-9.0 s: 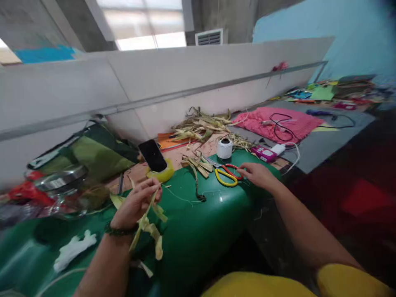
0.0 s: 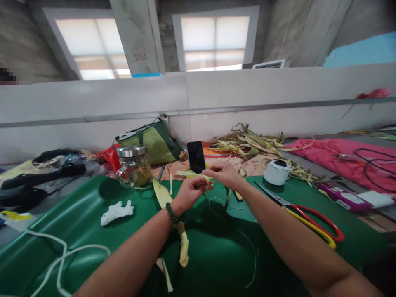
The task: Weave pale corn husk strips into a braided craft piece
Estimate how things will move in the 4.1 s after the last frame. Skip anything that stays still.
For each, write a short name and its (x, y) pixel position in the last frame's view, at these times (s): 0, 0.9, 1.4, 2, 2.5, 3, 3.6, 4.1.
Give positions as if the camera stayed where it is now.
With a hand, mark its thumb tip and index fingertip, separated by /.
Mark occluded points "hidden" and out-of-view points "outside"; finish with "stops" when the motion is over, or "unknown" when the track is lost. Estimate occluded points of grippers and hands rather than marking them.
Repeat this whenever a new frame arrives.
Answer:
left hand: (212, 187)/(209, 187) (210, 187)/(206, 190) (211, 190)/(210, 192) (215, 186)/(210, 184) (218, 188)/(219, 190) (215, 187)/(216, 185) (218, 192)/(215, 192) (220, 193)/(218, 192)
right hand: (206, 168)/(209, 175) (205, 174)/(207, 166) (208, 171)/(209, 161) (208, 166)/(211, 165) (210, 162)/(214, 165) (213, 161)/(218, 161) (212, 163)/(214, 164) (208, 167)/(212, 157)

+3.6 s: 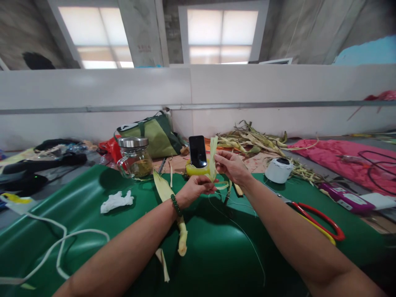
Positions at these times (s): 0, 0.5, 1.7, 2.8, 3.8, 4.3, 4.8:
pale corn husk braid: (212, 170) (211, 172) (203, 172) (196, 168) (207, 175) (199, 178) (202, 175)
right hand: (214, 155)/(216, 158) (209, 160)/(213, 151) (205, 169)/(206, 173) (202, 182)/(197, 186) (209, 169)/(211, 168) (204, 177)/(203, 174) (203, 175)/(206, 177)

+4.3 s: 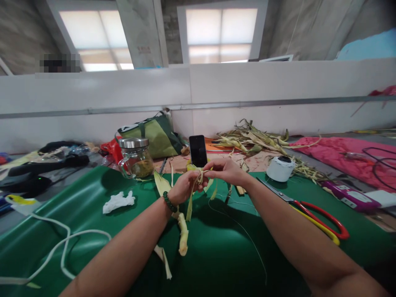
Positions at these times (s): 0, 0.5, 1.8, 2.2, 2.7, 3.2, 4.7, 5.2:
pale corn husk braid: (200, 177) (203, 175) (203, 173) (206, 177) (206, 190) (195, 172) (189, 180) (204, 174)
left hand: (204, 175)/(207, 181) (207, 175)/(209, 182) (208, 170)/(210, 174) (210, 176)/(211, 182) (215, 188)/(210, 199) (204, 168)/(205, 174) (209, 179)/(204, 182) (209, 175)/(211, 183)
right hand: (205, 176)/(204, 173) (204, 175)/(207, 177) (206, 161)/(204, 170) (207, 173)/(209, 178) (202, 176)/(204, 174) (203, 174)/(200, 175) (195, 183)/(196, 187) (206, 164)/(210, 170)

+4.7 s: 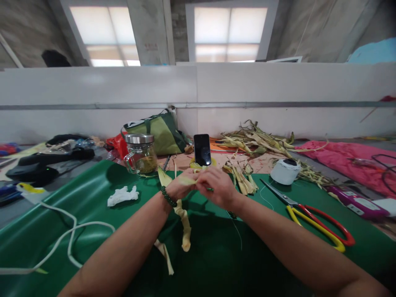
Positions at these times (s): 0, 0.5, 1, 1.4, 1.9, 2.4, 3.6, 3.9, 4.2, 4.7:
pale corn husk braid: (193, 177) (208, 173) (203, 170) (202, 171) (203, 171) (187, 158) (208, 180) (206, 173) stops
left hand: (213, 177)/(207, 180) (214, 173)/(215, 181) (207, 170)/(205, 176) (214, 179)/(211, 184) (210, 170)/(206, 178) (194, 156)/(193, 163) (216, 185)/(204, 192) (212, 181)/(211, 188) (211, 180)/(210, 182) (203, 180)/(205, 185)
right hand: (199, 181)/(200, 185) (210, 163)/(214, 169) (219, 173)/(212, 170) (207, 171)/(208, 176) (209, 167)/(203, 169) (269, 133)/(264, 138) (204, 165)/(208, 177) (222, 151)/(215, 154) (207, 176)/(210, 183) (207, 174)/(208, 176)

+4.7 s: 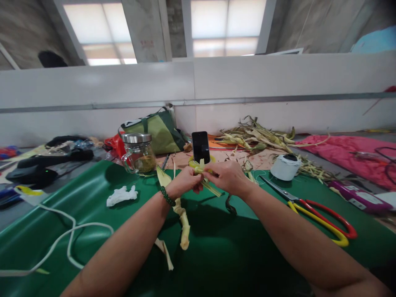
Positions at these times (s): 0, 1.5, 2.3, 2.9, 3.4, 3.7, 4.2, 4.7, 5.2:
pale corn husk braid: (201, 171) (203, 176) (209, 190) (212, 197) (211, 188) (211, 183) (208, 174) (207, 169) (199, 163)
left hand: (202, 178)/(204, 183) (203, 184)/(204, 191) (208, 190)/(206, 193) (220, 206)/(214, 211) (222, 196)/(213, 201) (223, 192)/(219, 200) (219, 180)/(220, 190) (216, 172)/(216, 181) (203, 158)/(207, 165)
right hand: (205, 172)/(206, 174) (206, 175)/(204, 176) (201, 176)/(199, 179) (202, 182)/(203, 183) (209, 163)/(206, 168) (209, 163)/(215, 169) (230, 140)/(224, 153) (217, 151)/(220, 158) (208, 185)/(221, 187)

